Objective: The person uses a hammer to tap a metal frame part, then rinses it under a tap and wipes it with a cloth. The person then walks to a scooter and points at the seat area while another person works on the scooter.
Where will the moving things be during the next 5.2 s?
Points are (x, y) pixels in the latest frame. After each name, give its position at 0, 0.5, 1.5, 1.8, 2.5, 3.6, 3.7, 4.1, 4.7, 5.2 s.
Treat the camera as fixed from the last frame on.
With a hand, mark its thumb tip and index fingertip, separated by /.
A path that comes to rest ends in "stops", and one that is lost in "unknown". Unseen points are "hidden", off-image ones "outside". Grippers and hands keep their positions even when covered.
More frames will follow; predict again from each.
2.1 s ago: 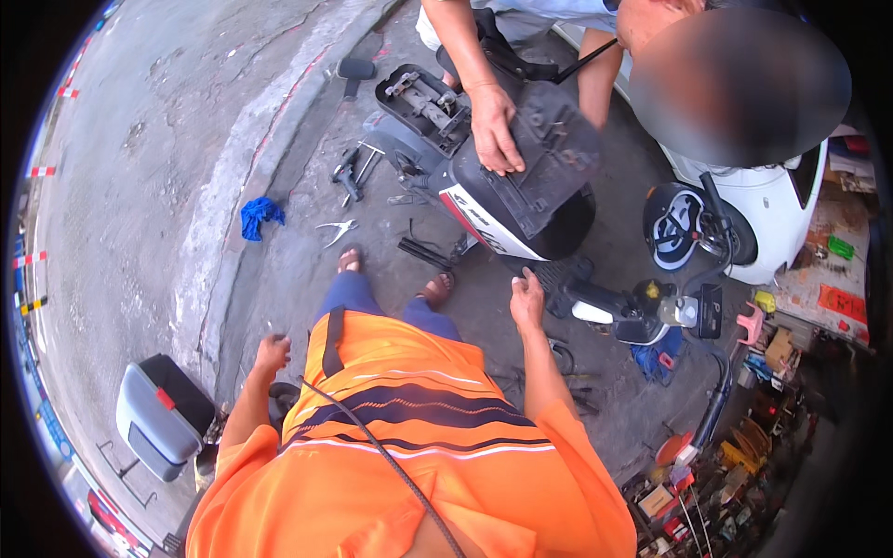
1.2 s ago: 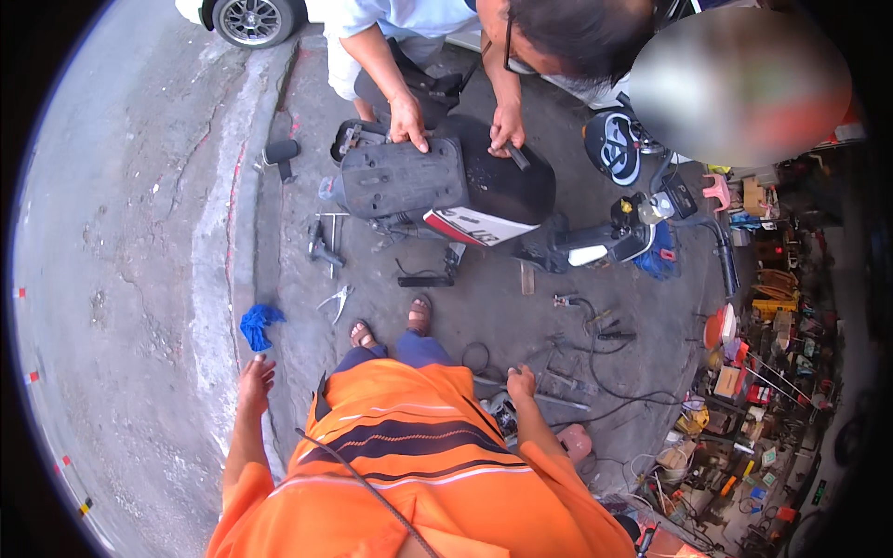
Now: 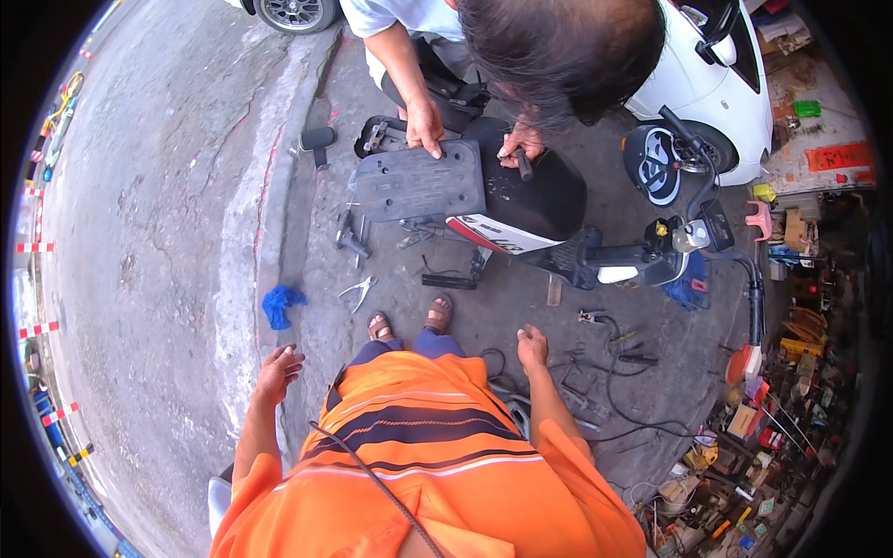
left hand: (289, 350)/(295, 346) (302, 368)/(306, 365) (303, 368)/(304, 365) (277, 391)/(278, 388) (273, 404)/(274, 400) (287, 425)/(286, 425) (283, 408)/(280, 405) (287, 346)/(283, 334) (303, 455)/(299, 452) (321, 460)/(314, 456)
right hand: (520, 331)/(526, 325) (521, 337)/(525, 333) (480, 309)/(492, 287) (380, 193)/(396, 161) (371, 204)/(379, 179) (495, 372)/(498, 371) (524, 398)/(523, 404) (408, 247)/(417, 214) (394, 213)/(399, 196) (444, 300)/(450, 288)

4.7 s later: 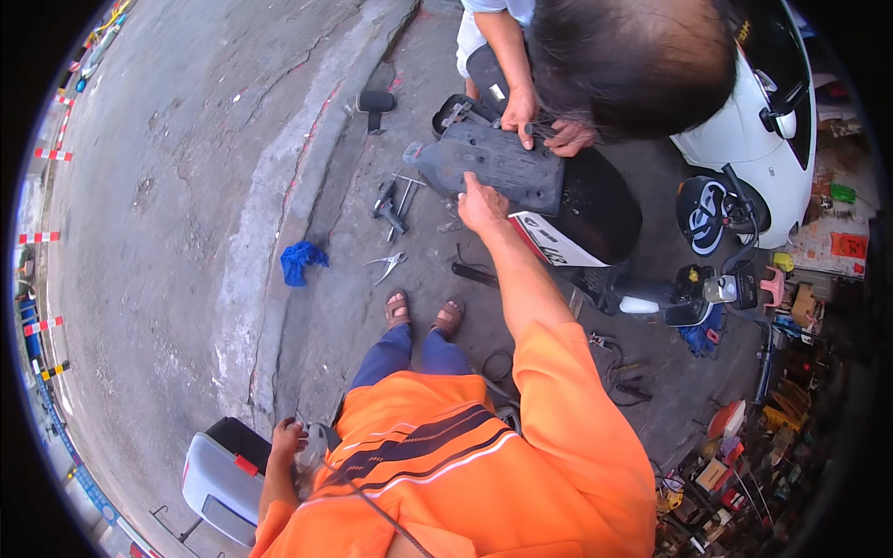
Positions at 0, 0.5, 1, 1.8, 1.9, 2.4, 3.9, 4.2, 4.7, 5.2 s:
left hand: (300, 423)/(294, 419) (318, 431)/(310, 426) (297, 354)/(291, 350) (229, 303)/(233, 302) (235, 286)/(240, 285) (220, 318)/(225, 322) (228, 267)/(233, 271) (243, 263)/(246, 268) (208, 218)/(213, 224) (274, 143)/(279, 153)
right hand: (463, 196)/(470, 180) (485, 295)/(492, 284) (540, 365)/(539, 364) (440, 380)/(443, 377) (445, 386)/(445, 383) (439, 363)/(434, 365) (449, 339)/(441, 343) (436, 294)/(459, 279) (437, 150)/(456, 139) (431, 238)/(452, 229)

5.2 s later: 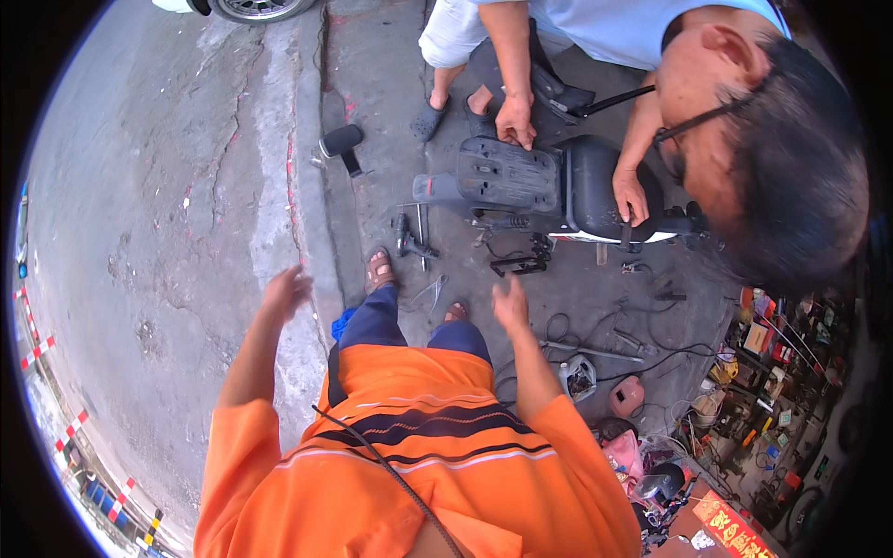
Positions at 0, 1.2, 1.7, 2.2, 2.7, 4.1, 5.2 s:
left hand: (296, 266)/(302, 269) (458, 237)/(448, 227) (488, 282)/(482, 273) (410, 300)/(396, 282) (351, 397)/(334, 386) (339, 432)/(327, 422) (356, 372)/(347, 367)
right hand: (499, 286)/(513, 269) (540, 396)/(537, 402) (560, 368)/(547, 369) (563, 375)/(549, 375) (538, 251)/(546, 227) (531, 214)/(533, 195) (572, 351)/(569, 349)

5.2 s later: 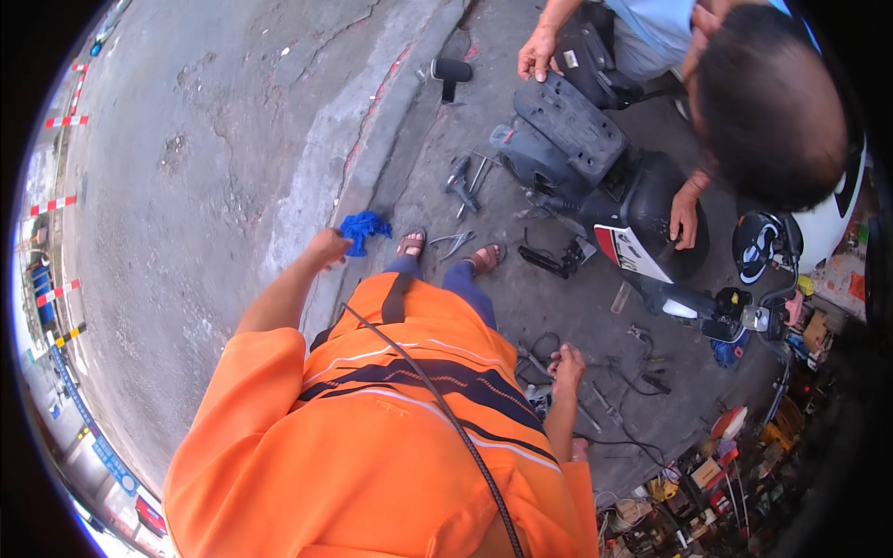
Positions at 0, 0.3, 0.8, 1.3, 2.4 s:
left hand: (351, 243)/(343, 238) (319, 270)/(312, 260) (338, 229)/(333, 218) (334, 246)/(330, 235) (366, 271)/(354, 275)
right hand: (564, 347)/(561, 344) (512, 376)/(508, 380) (520, 367)/(516, 365) (510, 397)/(490, 403) (539, 429)/(527, 423)

